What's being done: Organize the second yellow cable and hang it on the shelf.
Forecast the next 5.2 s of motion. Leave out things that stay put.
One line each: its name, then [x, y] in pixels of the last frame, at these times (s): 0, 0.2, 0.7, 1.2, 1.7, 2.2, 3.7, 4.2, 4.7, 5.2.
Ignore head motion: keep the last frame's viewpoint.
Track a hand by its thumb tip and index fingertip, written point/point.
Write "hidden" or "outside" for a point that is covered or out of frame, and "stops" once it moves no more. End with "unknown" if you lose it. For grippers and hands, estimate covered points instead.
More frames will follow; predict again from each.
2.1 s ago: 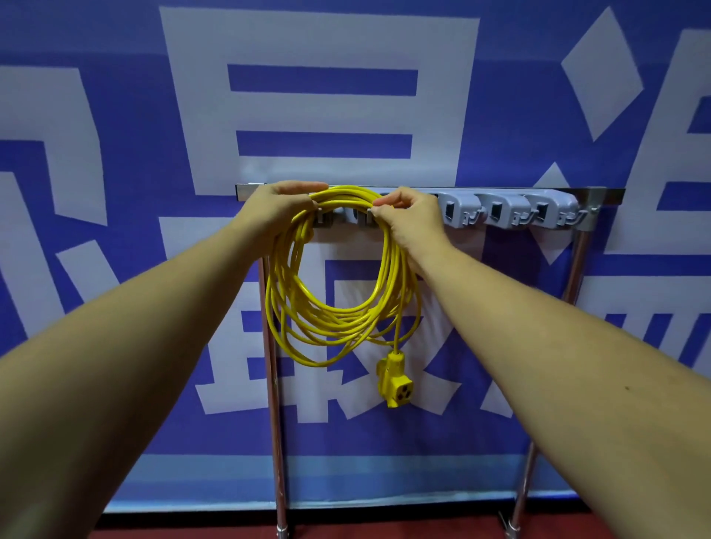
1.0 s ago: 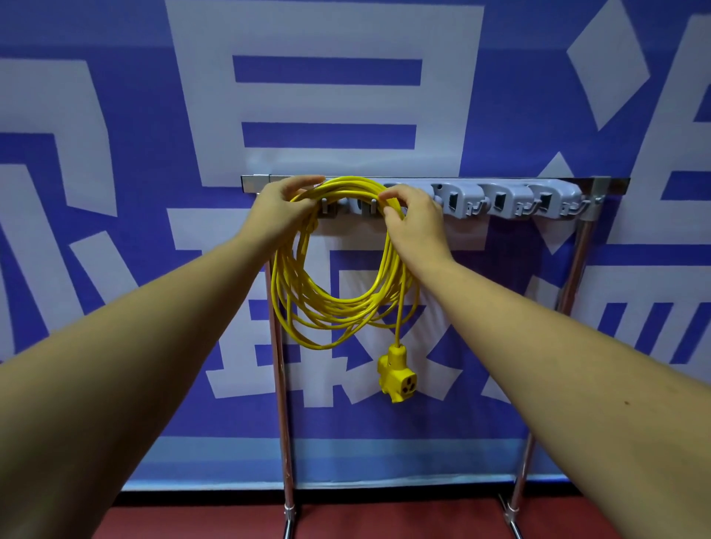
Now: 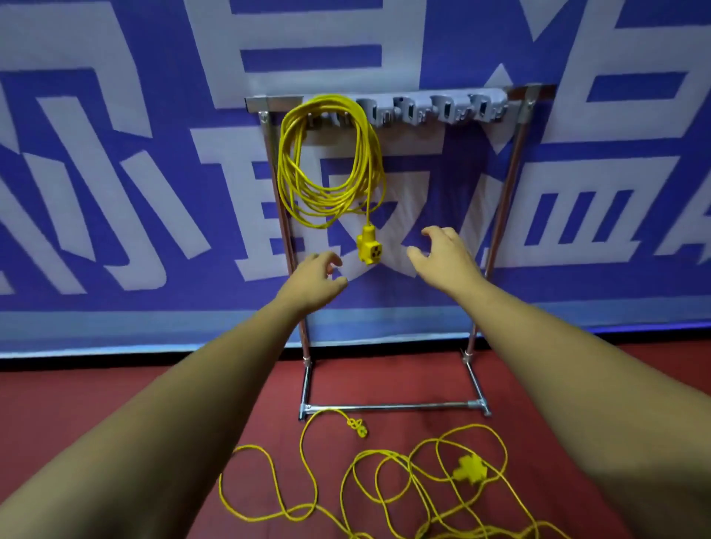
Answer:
long loose yellow extension cable: [405, 483] [405, 483] [405, 483] [405, 483] [348, 458] [358, 470] outside [416, 536] stops
left hand: [343, 280]/[340, 268] [363, 346]/[359, 336] [367, 462]/[364, 460] [325, 469]/[308, 467] [333, 507]/[330, 502] [339, 437]/[345, 447] [392, 424]/[392, 399] [390, 425]/[388, 403] [389, 431]/[400, 424] [387, 431]/[395, 425]
right hand: [409, 249]/[424, 235] [429, 317]/[442, 304] [426, 441]/[433, 436] [371, 450]/[376, 448] [344, 459]/[347, 468] [354, 420]/[351, 424] [398, 450]/[400, 466] [405, 420]/[406, 440] [405, 434]/[397, 435] [403, 437]/[400, 430]

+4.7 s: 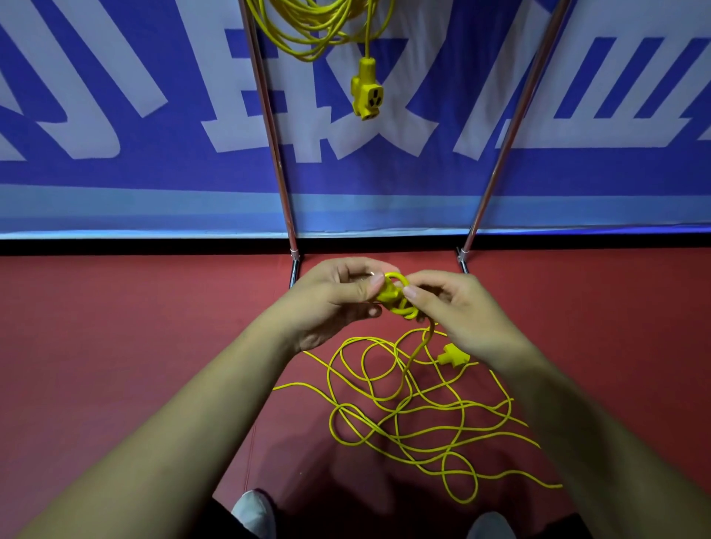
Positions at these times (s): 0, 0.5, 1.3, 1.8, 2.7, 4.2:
left hand: [384, 282]/[398, 278] [381, 284]/[391, 281] [392, 288]/[386, 285] [384, 275]/[378, 275] [383, 277]/[362, 277] [397, 296]/[391, 285]
right hand: [403, 290]/[392, 292] [399, 294]/[396, 285] [410, 291]/[412, 288] [408, 293]/[398, 279] [397, 281]/[398, 266] [380, 319]/[382, 314]

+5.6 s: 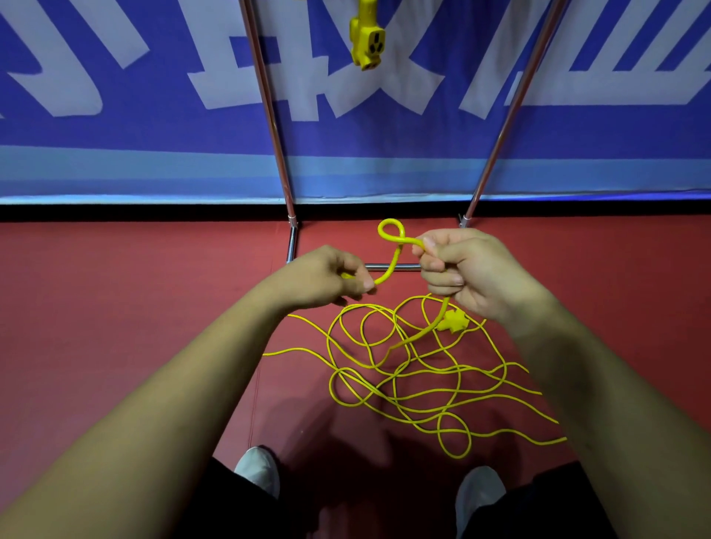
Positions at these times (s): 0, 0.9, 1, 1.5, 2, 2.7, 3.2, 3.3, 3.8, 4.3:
long loose yellow extension cable: [409, 358] [413, 363] [412, 363] [404, 365] [397, 365] [398, 361] [395, 360] [394, 361] [393, 373] [395, 371]
left hand: [368, 285]/[369, 291] [369, 298]/[378, 313] [365, 309]/[361, 318] [331, 257]/[336, 292] [286, 241]/[313, 275] [308, 265]/[339, 270] [244, 210]/[278, 217] [240, 205]/[282, 204] [303, 254]/[314, 280] [324, 263]/[323, 289]
right hand: [423, 251]/[418, 255] [422, 249]/[416, 252] [410, 254]/[406, 256] [440, 254]/[435, 261] [453, 260]/[451, 263] [453, 250]/[448, 254] [446, 281]/[443, 290] [441, 274]/[443, 287] [413, 321]/[406, 321] [404, 300]/[404, 303]

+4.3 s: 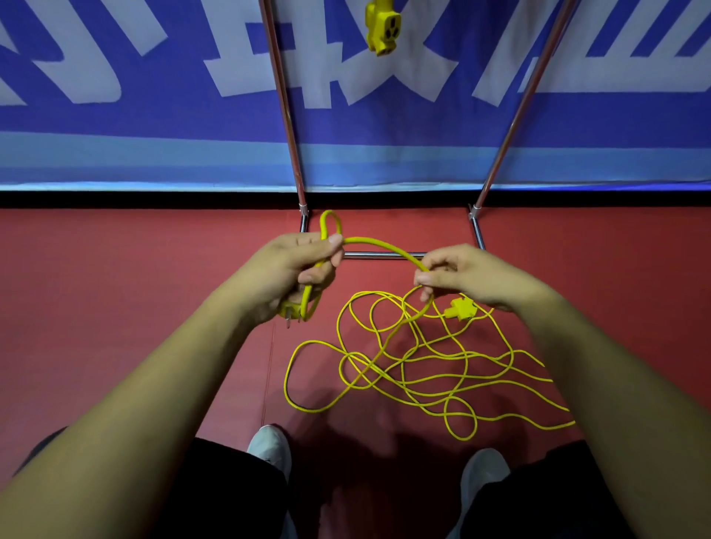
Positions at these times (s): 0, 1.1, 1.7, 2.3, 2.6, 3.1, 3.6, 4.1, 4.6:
long loose yellow extension cable: [409, 345] [407, 344] [400, 338] [400, 348] [400, 342] [400, 341] [401, 339] [405, 333] [397, 336]
left hand: [343, 240]/[342, 266] [326, 258]/[346, 288] [310, 245]/[325, 272] [351, 282]/[366, 308] [350, 259]/[357, 279] [341, 278]/[363, 303] [352, 261]/[359, 299] [359, 266]/[346, 287] [345, 259]/[335, 281]
right hand: [417, 280]/[417, 283] [415, 255]/[418, 252] [420, 275]/[423, 283] [362, 267]/[367, 258] [400, 277]/[407, 268] [393, 253]/[388, 253] [389, 252]/[403, 273] [413, 234]/[412, 231] [389, 265]/[398, 262]

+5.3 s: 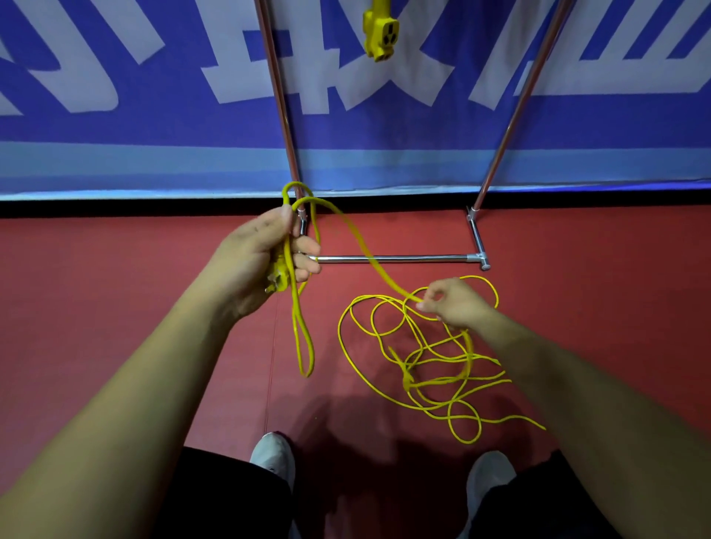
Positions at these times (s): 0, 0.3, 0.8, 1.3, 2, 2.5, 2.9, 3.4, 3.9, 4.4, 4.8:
long loose yellow extension cable: [394, 333] [405, 354] [386, 327] [385, 345] [388, 342] [394, 334] [390, 337] [391, 345] [389, 331] [392, 343] [391, 329]
left hand: [292, 209]/[299, 232] [347, 272]/[349, 292] [308, 238]/[312, 260] [344, 269]/[352, 289] [337, 270]/[351, 291] [336, 254]/[345, 270] [347, 273]/[347, 297] [355, 281]/[370, 315] [352, 277]/[359, 301] [362, 277]/[375, 308] [336, 241]/[328, 264]
right hand: [417, 305]/[427, 308] [383, 334]/[382, 341] [430, 287]/[431, 295] [360, 287]/[363, 287] [405, 285]/[398, 283] [404, 278]/[414, 272] [395, 264]/[393, 255] [407, 255]/[386, 252] [410, 277]/[400, 239] [384, 270]/[385, 270] [424, 270]/[423, 266]

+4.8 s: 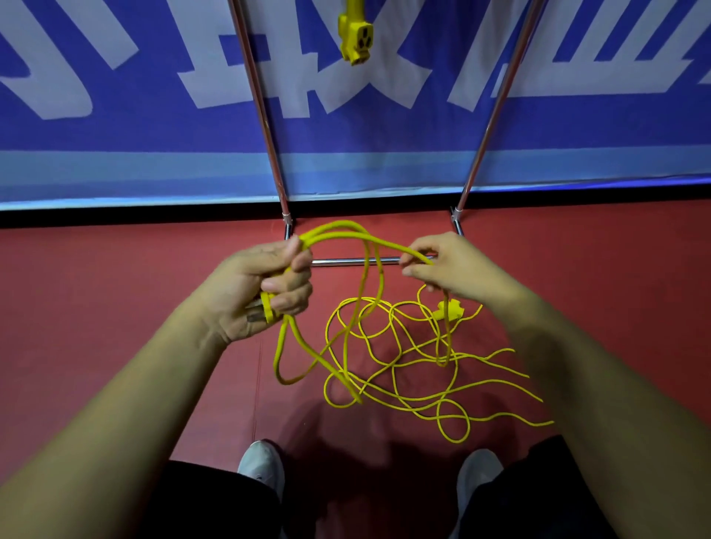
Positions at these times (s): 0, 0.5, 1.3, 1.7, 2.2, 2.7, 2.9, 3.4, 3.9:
long loose yellow extension cable: [369, 331] [349, 323] [356, 324] [356, 334] [355, 322] [351, 341] [355, 330] [353, 338] [341, 316]
left hand: [307, 245]/[301, 268] [256, 202]/[273, 220] [296, 238]/[300, 257] [324, 273]/[340, 285] [295, 241]/[308, 263] [330, 283]/[344, 301] [312, 255]/[327, 273] [334, 277]/[351, 300] [274, 220]/[273, 238]
right hand: [403, 271]/[402, 267] [404, 303]/[412, 299] [403, 294]/[406, 294] [346, 288]/[344, 286] [409, 297]/[413, 298] [341, 280]/[340, 278] [385, 285]/[401, 288] [352, 273]/[352, 276] [421, 292]/[430, 293]

